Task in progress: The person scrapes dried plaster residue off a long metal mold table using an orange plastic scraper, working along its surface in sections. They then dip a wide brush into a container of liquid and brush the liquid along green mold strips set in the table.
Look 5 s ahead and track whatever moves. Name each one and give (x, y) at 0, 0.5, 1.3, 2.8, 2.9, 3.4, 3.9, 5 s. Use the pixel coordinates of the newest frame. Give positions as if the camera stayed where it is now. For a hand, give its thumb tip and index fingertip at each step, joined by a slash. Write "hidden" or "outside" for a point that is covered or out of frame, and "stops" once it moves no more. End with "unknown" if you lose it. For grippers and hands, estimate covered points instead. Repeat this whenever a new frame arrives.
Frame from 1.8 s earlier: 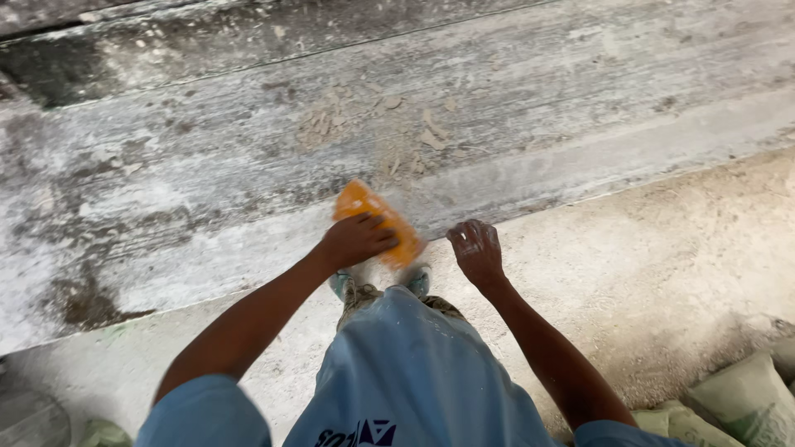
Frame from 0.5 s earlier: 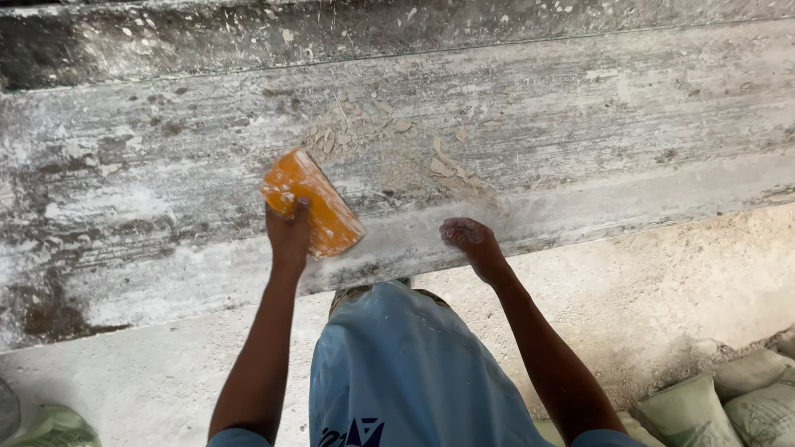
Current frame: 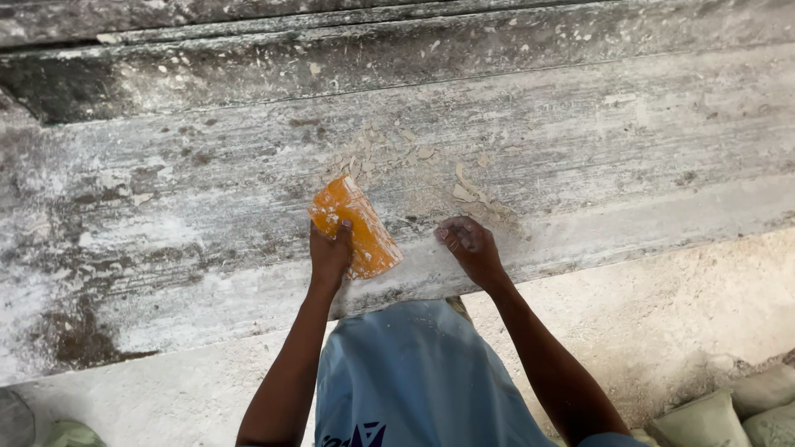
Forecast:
orange plastic scraper: (355, 227) (359, 226) (425, 172) (485, 132) (384, 191) (563, 171) (396, 278) (648, 194)
left hand: (347, 222)/(338, 213) (349, 220)/(340, 209) (429, 139)/(412, 116) (485, 115)/(475, 94) (382, 173)/(372, 158) (579, 149)/(567, 145) (403, 258)/(389, 255) (661, 174)/(637, 176)
right hand: (443, 233)/(443, 228) (436, 217)/(434, 213) (477, 182)/(482, 181) (595, 162)/(599, 137) (589, 166)/(590, 139) (626, 147)/(635, 119) (522, 211)/(512, 205) (673, 180)/(670, 158)

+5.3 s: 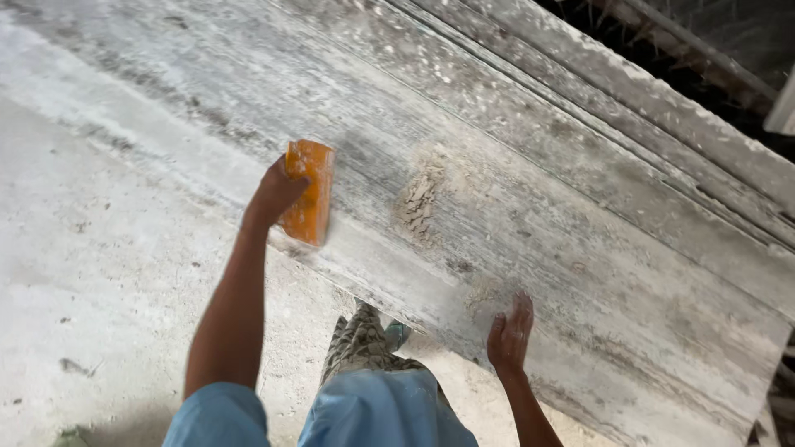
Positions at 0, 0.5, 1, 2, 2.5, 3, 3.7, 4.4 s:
orange plastic scraper: (307, 192) (422, 201) (545, 269) (489, 226) (611, 307) (390, 290) (380, 282) (454, 340)
left hand: (326, 173)/(330, 164) (424, 191)/(434, 170) (555, 253)/(569, 229) (488, 215)/(485, 215) (626, 298)/(616, 284) (395, 274)/(398, 275) (400, 284)/(394, 273) (452, 322)/(449, 318)
right hand: (501, 314)/(516, 295) (557, 317)/(578, 310) (557, 297)/(576, 285) (603, 344)/(617, 329) (644, 347)/(666, 334) (600, 386)/(604, 370) (592, 424)/(608, 406) (587, 390)/(598, 369)

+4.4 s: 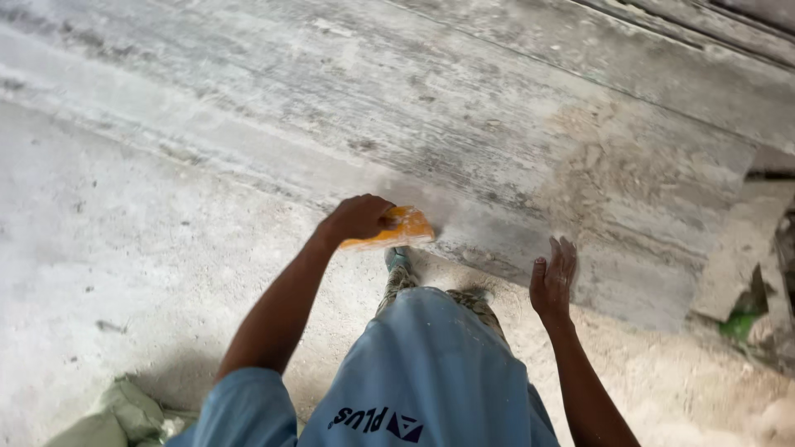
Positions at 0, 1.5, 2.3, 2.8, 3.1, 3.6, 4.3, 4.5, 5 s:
orange plastic scraper: (390, 228) (417, 246) (523, 286) (591, 307) (557, 295) (676, 300) (551, 197) (471, 239) (476, 363)
left hand: (384, 210)/(383, 208) (411, 262)/(422, 265) (517, 301)/(516, 300) (582, 325)/(588, 323) (553, 316)/(559, 312) (658, 305)/(674, 298) (551, 193)/(544, 168) (464, 225)/(445, 206) (465, 365)/(449, 361)
right hand: (537, 256)/(549, 236) (623, 334)/(628, 326) (640, 350)/(621, 329) (645, 361)/(625, 339) (674, 393)/(653, 370) (690, 319)/(683, 306) (679, 257)/(701, 248) (644, 223)/(664, 203) (506, 217)/(490, 195)

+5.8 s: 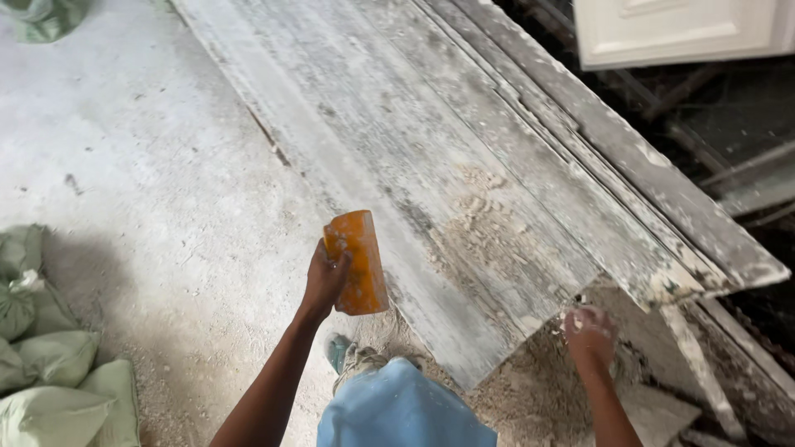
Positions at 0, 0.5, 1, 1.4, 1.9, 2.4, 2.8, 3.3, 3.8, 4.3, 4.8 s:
orange plastic scraper: (356, 262) (391, 270) (406, 269) (385, 248) (433, 265) (398, 301) (415, 272) (425, 274) (426, 274) (427, 277) (422, 283)
left hand: (348, 252)/(344, 238) (386, 257)/(388, 246) (404, 255)/(397, 243) (388, 234)/(388, 224) (433, 250)/(429, 232) (396, 282)/(379, 262) (412, 281)/(410, 263) (422, 284)/(420, 267) (423, 288)/(420, 267) (423, 289)/(422, 272) (416, 285)/(414, 272)
right hand: (568, 313)/(572, 309) (556, 328)/(561, 330) (540, 336)/(555, 350) (539, 339)/(554, 356) (541, 319)/(552, 332) (522, 301)/(521, 308) (535, 317)/(528, 319) (540, 333)/(537, 322) (542, 338)/(540, 331) (559, 303)/(548, 305) (560, 286)/(573, 297)

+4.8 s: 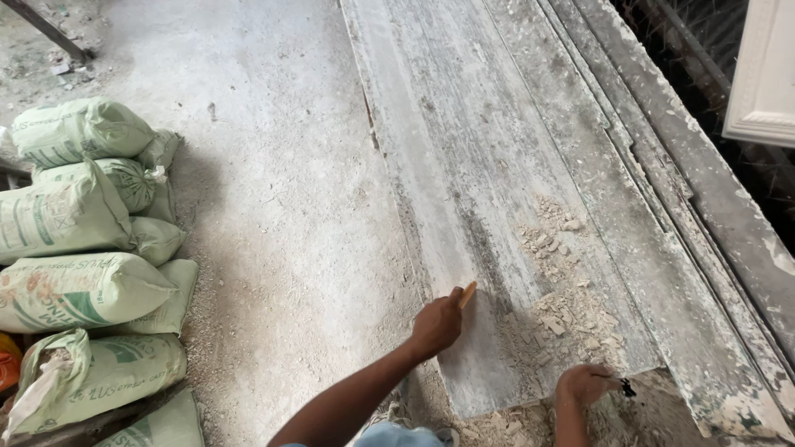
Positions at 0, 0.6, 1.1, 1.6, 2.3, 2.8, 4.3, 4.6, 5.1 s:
orange plastic scraper: (463, 299) (433, 284) (440, 278) (501, 325) (507, 324) (507, 327) (454, 274) (518, 265) (507, 175)
left hand: (457, 299)/(460, 285) (438, 269)/(431, 248) (451, 268)/(449, 254) (505, 308)/(507, 289) (514, 309)/(517, 288) (516, 314)/(519, 291) (462, 260)/(461, 249) (536, 255)/(539, 253) (531, 180)/(517, 186)
right hand: (615, 365)/(627, 383) (610, 372)/(623, 394) (604, 381)/(615, 401) (610, 373)/(616, 387) (546, 411)/(555, 418) (595, 368)/(586, 368) (573, 421)/(580, 413) (610, 434)/(600, 429) outside

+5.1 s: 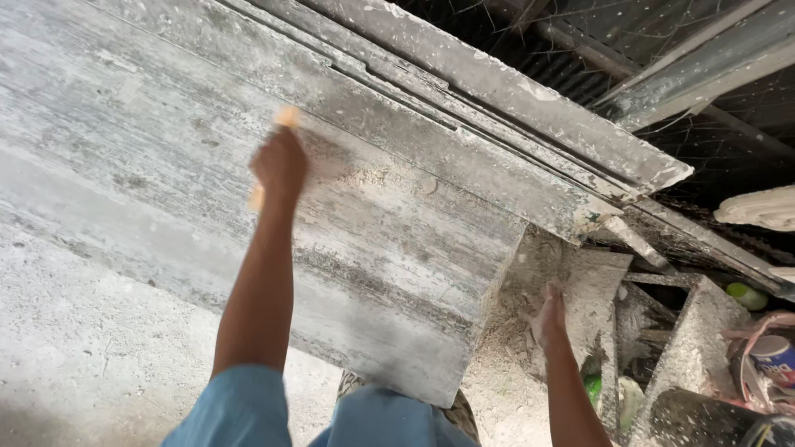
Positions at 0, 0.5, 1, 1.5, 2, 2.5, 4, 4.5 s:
orange plastic scraper: (275, 155) (517, 232) (479, 259) (357, 332) outside outside outside outside
left hand: (299, 142)/(294, 155) (504, 241)/(502, 233) (484, 277)/(478, 265) (341, 374)/(340, 359) outside outside outside outside
right hand: (552, 279)/(555, 276) (526, 263)/(536, 241) (528, 285)/(522, 279) (372, 260)/(360, 262) (113, 399)/(123, 409) (82, 334)/(114, 328) outside outside

